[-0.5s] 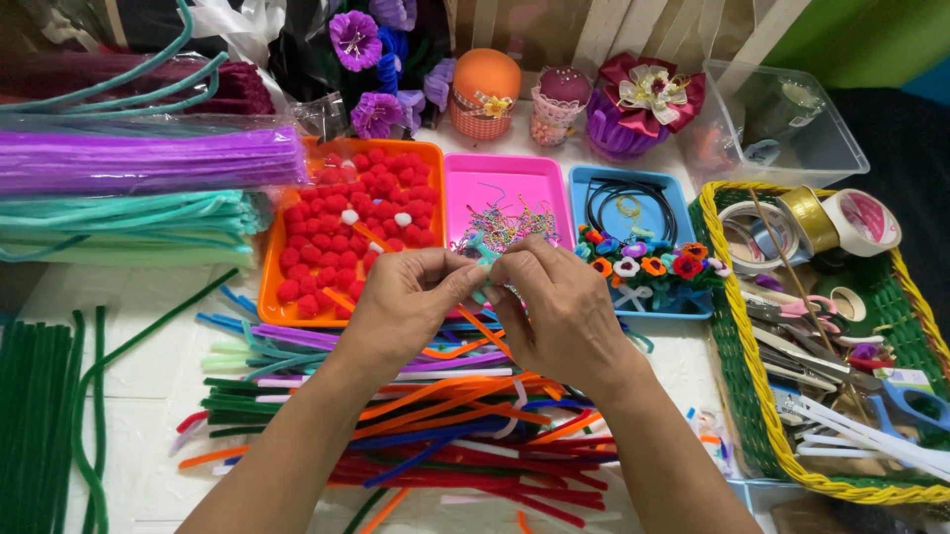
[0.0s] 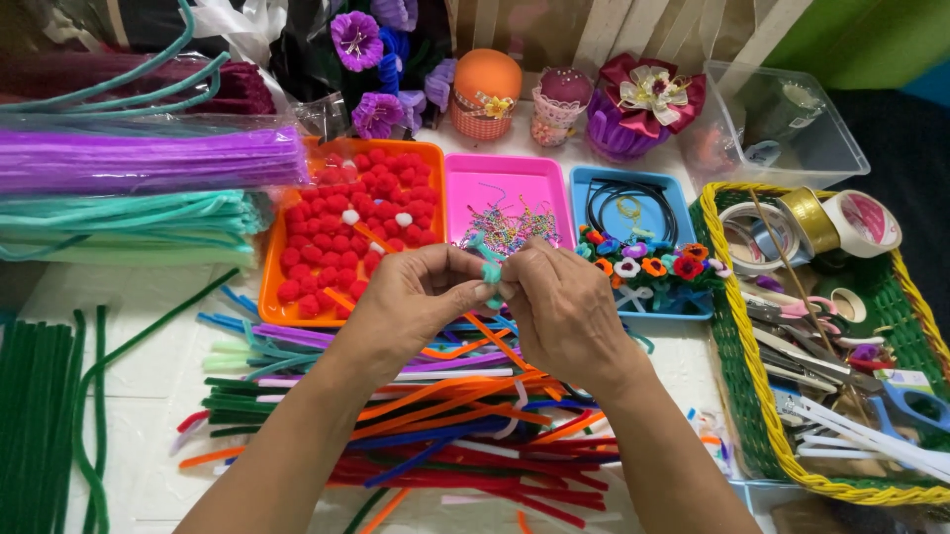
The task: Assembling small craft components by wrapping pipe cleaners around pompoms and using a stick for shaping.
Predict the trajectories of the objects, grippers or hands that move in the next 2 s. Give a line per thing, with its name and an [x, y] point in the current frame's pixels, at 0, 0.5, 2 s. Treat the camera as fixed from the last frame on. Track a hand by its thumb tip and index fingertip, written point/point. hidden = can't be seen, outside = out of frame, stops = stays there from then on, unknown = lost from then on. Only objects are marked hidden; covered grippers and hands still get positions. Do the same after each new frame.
left hand: [493, 291]/[496, 271] [501, 299]/[505, 277] [498, 298]/[501, 291]
right hand: [509, 278]/[503, 290] [516, 273]/[516, 294] [504, 283]/[484, 271]

